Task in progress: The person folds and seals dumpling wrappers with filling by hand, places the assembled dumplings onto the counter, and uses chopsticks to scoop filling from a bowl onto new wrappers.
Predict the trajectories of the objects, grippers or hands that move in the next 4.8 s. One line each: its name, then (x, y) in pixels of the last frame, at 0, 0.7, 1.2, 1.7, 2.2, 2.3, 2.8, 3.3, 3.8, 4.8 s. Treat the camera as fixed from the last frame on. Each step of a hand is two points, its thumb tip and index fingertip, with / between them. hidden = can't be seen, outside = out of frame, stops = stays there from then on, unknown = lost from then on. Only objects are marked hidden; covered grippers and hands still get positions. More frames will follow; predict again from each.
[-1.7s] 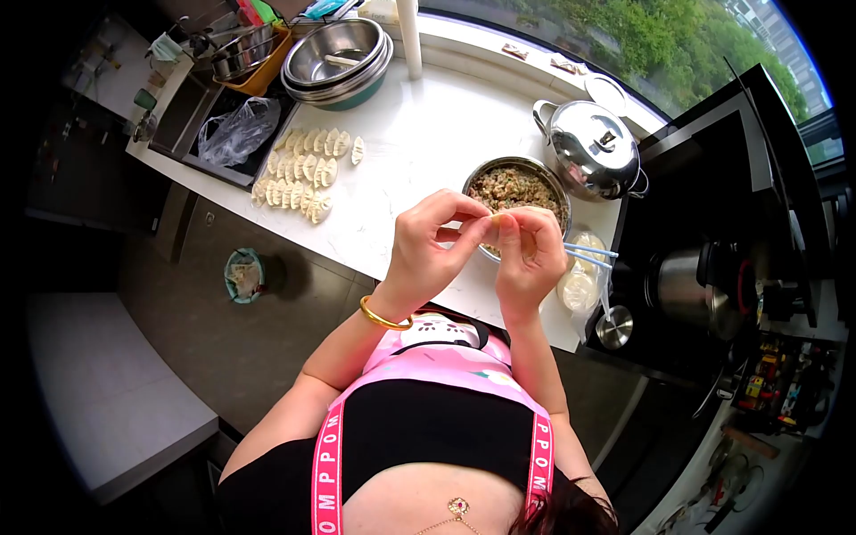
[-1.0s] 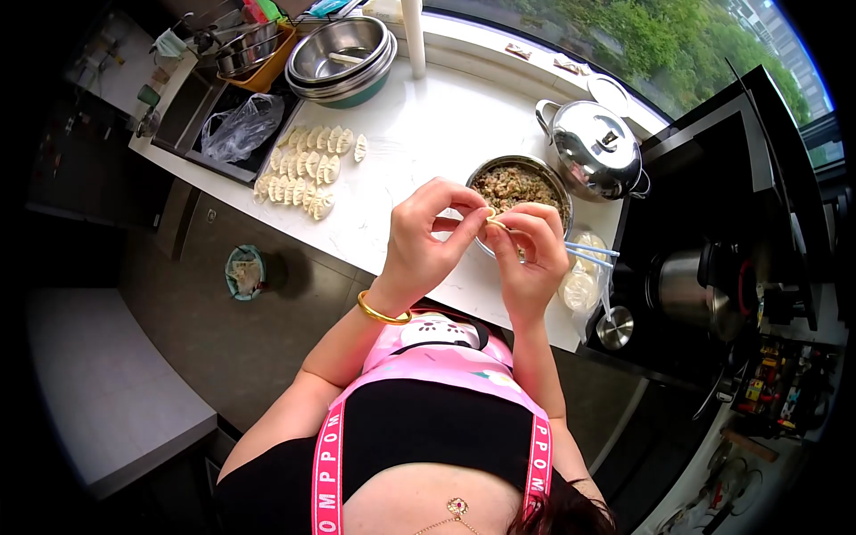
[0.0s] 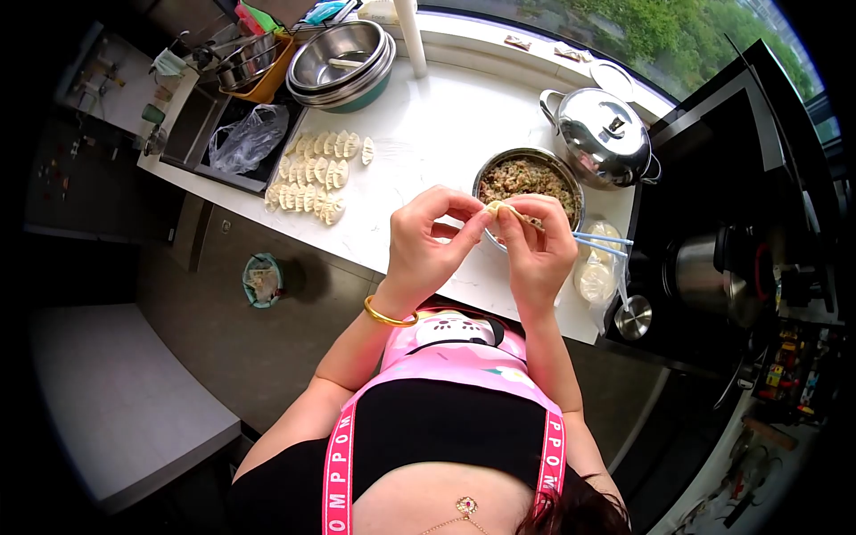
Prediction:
pleated dumpling: (500, 210) (502, 217) (503, 217) (501, 229) (500, 230) (506, 230) (512, 226) (511, 221) (503, 221) (498, 238)
left hand: (485, 217)/(479, 209) (485, 217)/(482, 213) (483, 223)/(482, 214) (476, 227)/(477, 219) (492, 232)/(495, 213) (494, 234)/(495, 218) (494, 233)/(495, 219) (495, 225)/(496, 211) (486, 221)/(494, 207) (481, 237)/(480, 219)
right hand: (499, 212)/(509, 209) (495, 219)/(505, 215) (507, 219)/(515, 213) (503, 229)/(516, 223) (500, 233)/(516, 226) (501, 233)/(520, 224) (506, 231)/(525, 224) (510, 226)/(530, 218) (495, 230)/(513, 220) (491, 241)/(505, 233)

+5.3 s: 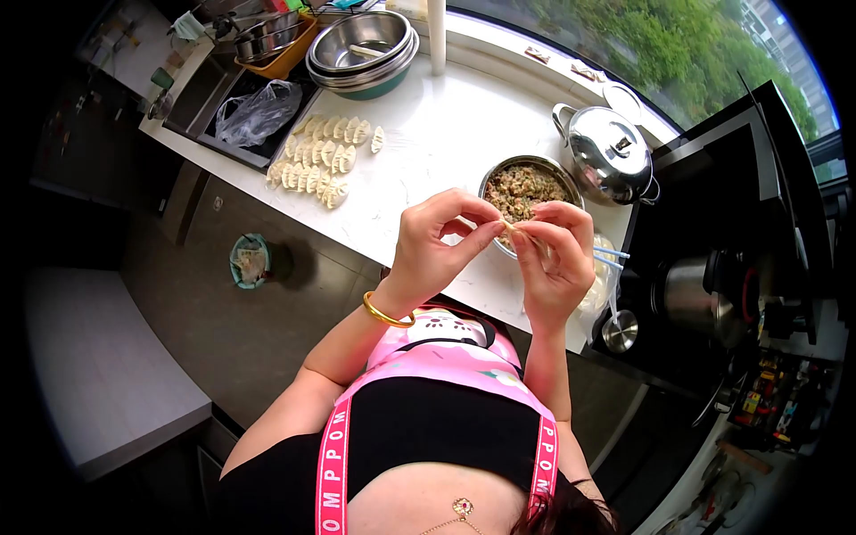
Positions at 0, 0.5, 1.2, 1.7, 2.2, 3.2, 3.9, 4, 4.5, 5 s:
pleated dumpling: (510, 229) (514, 234) (494, 227) (493, 220) (488, 220) (480, 227) (486, 219) (489, 221) (486, 218) (478, 217)
left hand: (495, 227)/(494, 215) (493, 228)/(497, 212) (500, 254)/(507, 217) (490, 222)/(496, 202) (491, 220)/(490, 209) (485, 230)/(484, 200) (491, 220)/(491, 210) (493, 223)/(493, 213) (488, 227)/(487, 211) (482, 223)/(485, 197)
right hand: (507, 234)/(521, 225) (503, 230)/(515, 215) (496, 228)/(501, 215) (514, 238)/(525, 216) (508, 227)/(516, 222) (493, 229)/(505, 219) (503, 229)/(514, 224) (505, 223)/(516, 217) (502, 216)/(509, 215) (497, 217)/(496, 204)

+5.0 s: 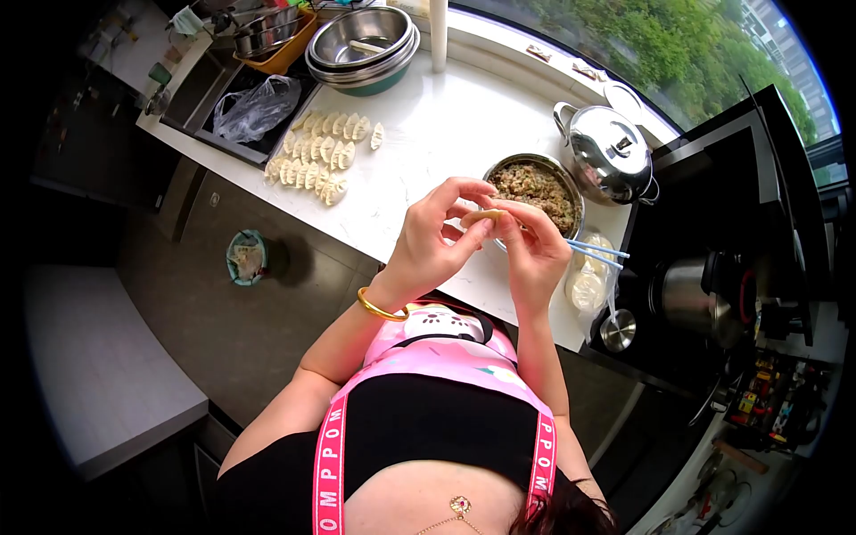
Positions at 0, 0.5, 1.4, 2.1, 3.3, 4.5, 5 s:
pleated dumpling: (484, 217) (489, 214) (380, 172) (359, 155) stops
round dumpling wrapper: hidden hidden hidden hidden (588, 288) (612, 301) (605, 259)
left hand: (485, 222)/(489, 196) (479, 213)/(479, 209) (371, 173)/(369, 171) (357, 162)/(351, 160) (458, 235)/(458, 228) (451, 241)/(450, 232) (532, 217)/(566, 236)
right hand: (500, 216)/(499, 203) (495, 211)/(497, 202) (385, 174)/(387, 167) (445, 230)/(447, 227) (597, 297)/(608, 293) (624, 305)/(623, 306) (611, 273)/(617, 272)

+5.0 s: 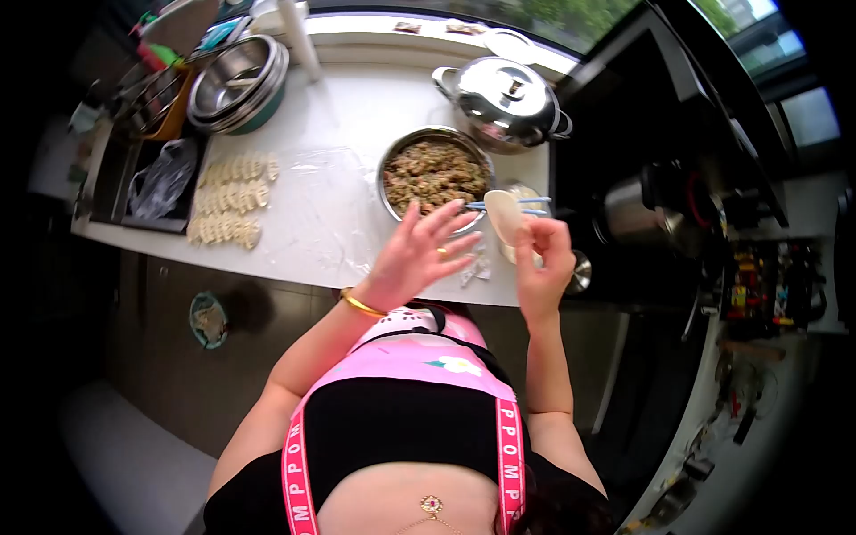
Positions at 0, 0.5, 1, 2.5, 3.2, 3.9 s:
round dumpling wrapper: (506, 217) (356, 232) (335, 240) (345, 236) (363, 226) (407, 194)
pair of blue chopsticks: (527, 206) (527, 206) (508, 193) (503, 219) (521, 206) (520, 193)
left hand: (414, 200)/(463, 204) (307, 215)/(360, 198) (288, 225)/(337, 208) (298, 217)/(348, 204) (317, 202)/(369, 195) (337, 173)/(409, 154)
right hand: (517, 229)/(524, 226) (508, 231)/(508, 229) (513, 176)/(511, 190) (536, 207)/(518, 216) (566, 204)/(544, 210) (581, 177)/(553, 194)

